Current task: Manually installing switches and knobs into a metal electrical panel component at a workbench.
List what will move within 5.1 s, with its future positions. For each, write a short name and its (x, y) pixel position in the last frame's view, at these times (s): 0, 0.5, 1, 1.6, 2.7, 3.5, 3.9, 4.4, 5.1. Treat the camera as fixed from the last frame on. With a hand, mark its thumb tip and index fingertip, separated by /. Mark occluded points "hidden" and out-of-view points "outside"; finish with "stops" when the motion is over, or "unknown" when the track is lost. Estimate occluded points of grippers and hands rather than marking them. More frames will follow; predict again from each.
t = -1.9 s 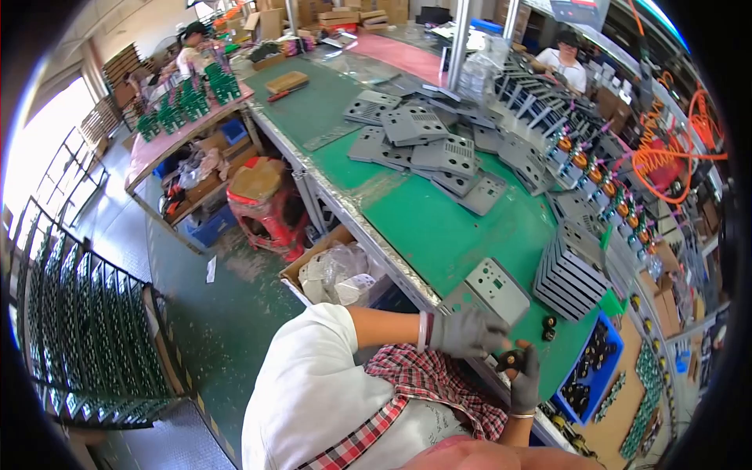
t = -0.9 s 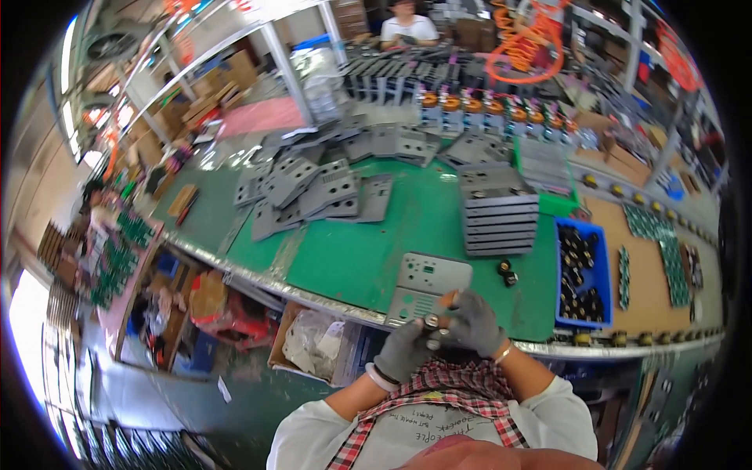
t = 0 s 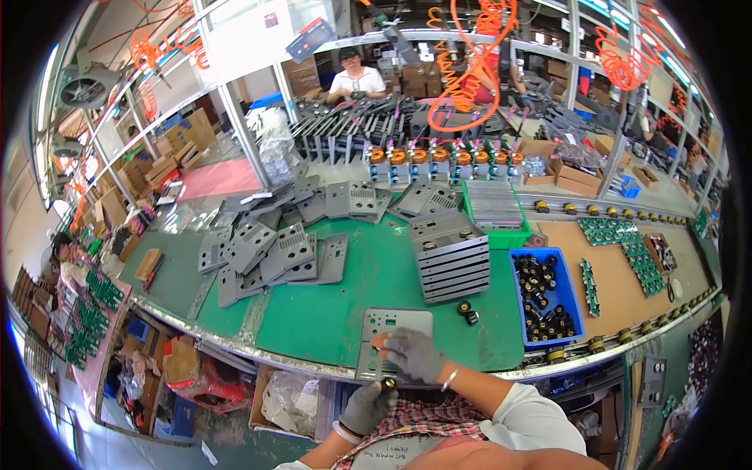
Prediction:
gray perforated metal panel: (394, 338) (398, 364) (401, 359) (404, 355) (405, 357) (395, 358) (382, 342) stops
black knob with brass center: (389, 384) (373, 388) hidden hidden hidden (371, 374) (342, 369) stops
black knob with brass center: (471, 318) (471, 318) (471, 318) (471, 318) (471, 318) (471, 318) (468, 326) (411, 350) (405, 371)
left hand: (366, 380)/(381, 374) (376, 399)/(381, 389) (357, 381)/(374, 375) (362, 380)/(375, 375) (362, 385)/(379, 377) (355, 376)/(377, 371) (351, 356)/(347, 358) (417, 355)/(413, 350) (387, 368)/(403, 365)
right hand: (385, 356)/(380, 344) (379, 377)/(372, 367) (380, 379)/(375, 368) (382, 385)/(378, 374) (387, 386)/(377, 384) (418, 350)/(426, 340) (468, 336)/(471, 316) (418, 360)/(423, 340) (416, 369)/(415, 354)

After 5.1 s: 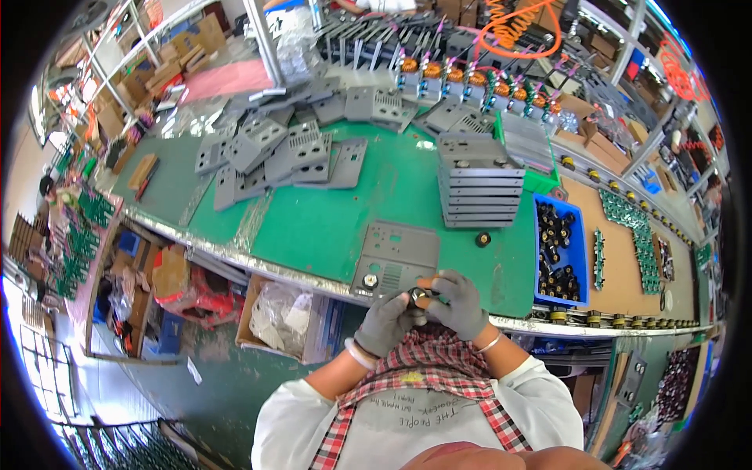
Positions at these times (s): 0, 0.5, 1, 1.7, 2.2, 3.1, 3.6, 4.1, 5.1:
gray perforated metal panel: (396, 261) (396, 261) (377, 284) (380, 288) (381, 286) (380, 286) (382, 286) (382, 285) (390, 261)
black knob with brass center: (419, 297) (396, 296) (397, 309) hidden hidden hidden hidden (402, 306) (411, 278)
black knob with brass center: (483, 239) (483, 239) (483, 239) (483, 239) (483, 239) (483, 239) (483, 239) (483, 239) (455, 265)
left hand: (398, 291)/(415, 290) (381, 300)/(397, 296) (398, 325)/(401, 311) (408, 331)/(406, 307) (408, 330)/(407, 307) (411, 328)/(408, 304) (409, 329)/(409, 304) (410, 328)/(414, 311) (405, 325)/(408, 317)
right hand: (428, 297)/(430, 279) (411, 287)/(412, 273) (403, 278)/(408, 271) (401, 318)/(399, 305) (402, 314)/(398, 304) (406, 315)/(402, 306) (403, 311)/(405, 305) (405, 299)/(417, 294) (453, 274)/(459, 255)

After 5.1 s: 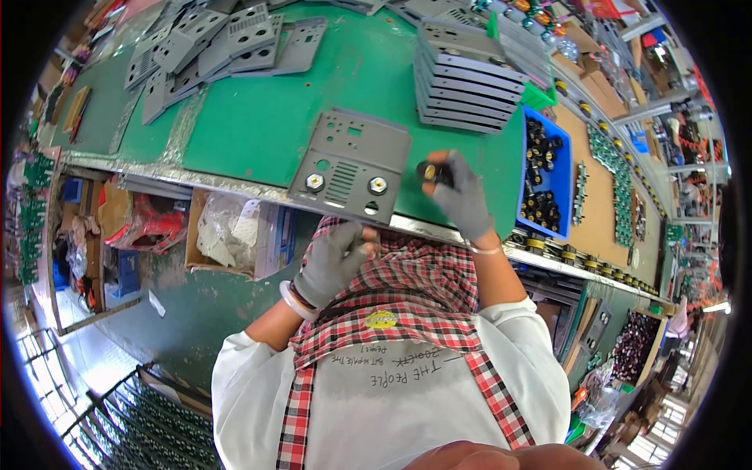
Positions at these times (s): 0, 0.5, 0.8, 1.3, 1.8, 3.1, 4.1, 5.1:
gray perforated metal panel: (351, 164) (351, 164) (351, 164) (351, 164) (351, 164) (345, 182) (353, 168) (353, 170)
black knob with brass center: (432, 173) (391, 226) (380, 236) (373, 230) (376, 249) (359, 231) hidden hidden
left hand: (368, 244)/(371, 234) (393, 239)/(387, 226) (363, 234)/(387, 237) (357, 231)/(383, 235) (379, 255)/(392, 253) (344, 233)/(360, 226) (349, 221)/(369, 211) (347, 221)/(363, 205)
right hand: (428, 183)/(436, 161) (394, 222)/(405, 214) (389, 237)/(396, 217) (394, 226)/(394, 209) (392, 257)/(387, 239) (365, 206)/(352, 195) (371, 225)/(368, 219) (364, 222)/(373, 207)

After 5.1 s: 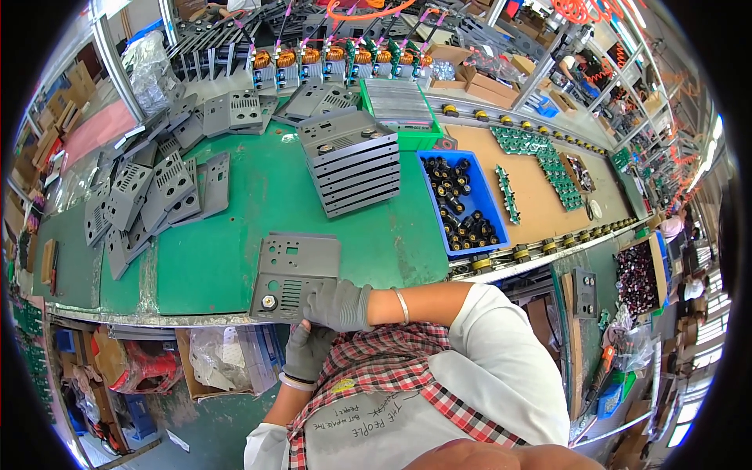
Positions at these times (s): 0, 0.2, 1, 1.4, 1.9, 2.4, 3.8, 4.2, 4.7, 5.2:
gray perforated metal panel: (296, 277) (296, 278) (297, 276) (302, 274) (325, 124) (333, 129) (339, 121) stops
gray perforated metal panel: (214, 184) (214, 184) (214, 184) (214, 184) (214, 184) (213, 174) (288, 261) (286, 267) (306, 269) (311, 269)
left hand: (304, 322)/(314, 303) (301, 322)/(314, 304) (302, 319)/(318, 308) (305, 318)/(332, 305) (260, 248)/(248, 231) (216, 206)/(211, 200) (310, 305)/(306, 290) (314, 313)/(313, 305) (328, 318)/(330, 309) (346, 299)/(349, 289)
right hand: (318, 317)/(321, 303) (319, 317)/(319, 304) (320, 316)/(321, 301) (326, 322)/(319, 301) (401, 165)/(391, 143) (375, 143)/(366, 129) (429, 194)/(424, 182) (432, 195)/(428, 178) (399, 236)/(397, 214) (396, 266)/(397, 247)

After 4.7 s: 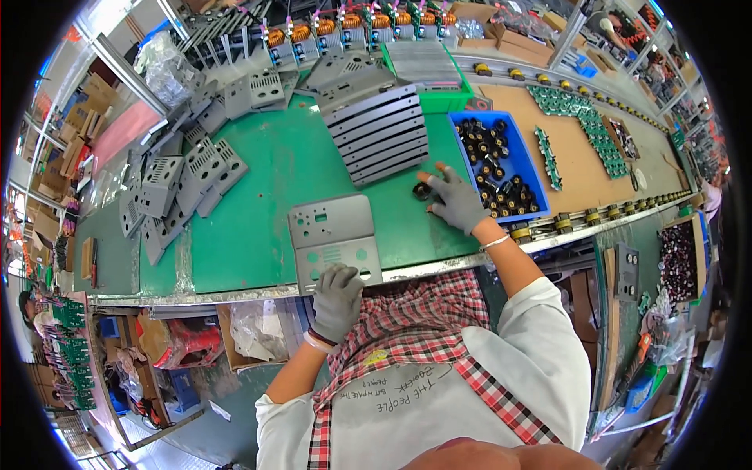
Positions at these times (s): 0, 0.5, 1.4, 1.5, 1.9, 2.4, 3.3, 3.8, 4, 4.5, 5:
gray perforated metal panel: (335, 243) (338, 245) (338, 245) (338, 245) (338, 245) (348, 267) (351, 258) (354, 258) (354, 258) (354, 258) (345, 260)
black knob with brass center: hidden (425, 229) (351, 282) (359, 285) (339, 294) (334, 299) (336, 300) (336, 297) (336, 296) (335, 293) (323, 289)
left hand: (359, 292)/(360, 283) (374, 274)/(375, 264) (331, 283)/(354, 277) (342, 287)/(362, 281) (330, 297)/(348, 283) (345, 314)/(343, 301) (313, 300)/(336, 283) (311, 300)/(337, 284) (312, 296)/(337, 280) (311, 297)/(335, 280) (300, 294)/(324, 283)
right hand: (431, 206)/(428, 183) (425, 239)/(427, 218) (373, 272)/(371, 250) (371, 289)/(369, 269) (351, 298)/(345, 284) (337, 281)/(333, 272) (340, 300)/(334, 289) (343, 295)/(340, 289) (342, 298)/(336, 293) (333, 279)/(349, 271) (403, 219)/(416, 209)

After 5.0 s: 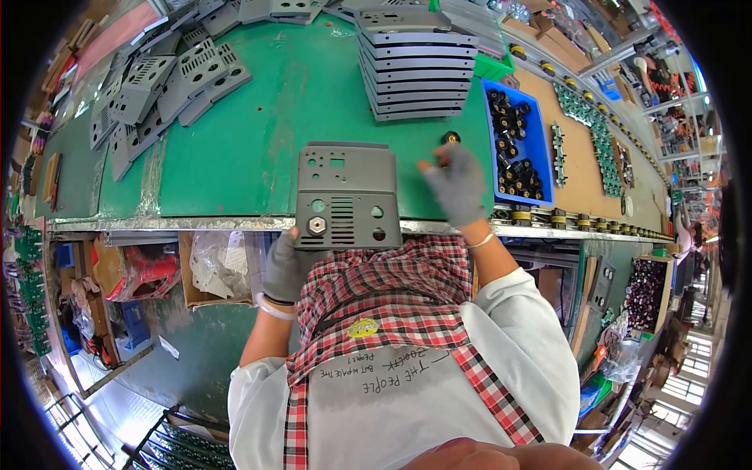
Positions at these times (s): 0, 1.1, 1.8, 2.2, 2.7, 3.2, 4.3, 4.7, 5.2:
gray perforated metal panel: (347, 196) (342, 173) (342, 173) (342, 173) (328, 205) (316, 211) (325, 211) (325, 209) (328, 201)
black knob with brass center: (316, 224) (288, 222) stops
black knob with brass center: hidden (360, 245) (357, 235) (343, 235) (359, 226) (341, 237) (347, 236) (350, 232) (350, 224)
left hand: (288, 226)/(315, 218) (342, 240)/(369, 239) (341, 231)/(368, 224) (326, 234)/(350, 227) (346, 243)/(350, 229) (351, 259)/(352, 244) (363, 256)/(362, 234) (361, 254)/(363, 236) (339, 253)/(347, 229)
right hand: (421, 166)/(437, 159) (357, 242)/(364, 224) (370, 242)/(369, 227) (365, 230)/(356, 214) (340, 182)/(339, 170) (332, 199)/(329, 188) (348, 239)/(351, 228) (358, 228)/(368, 219) (352, 228)/(360, 209)

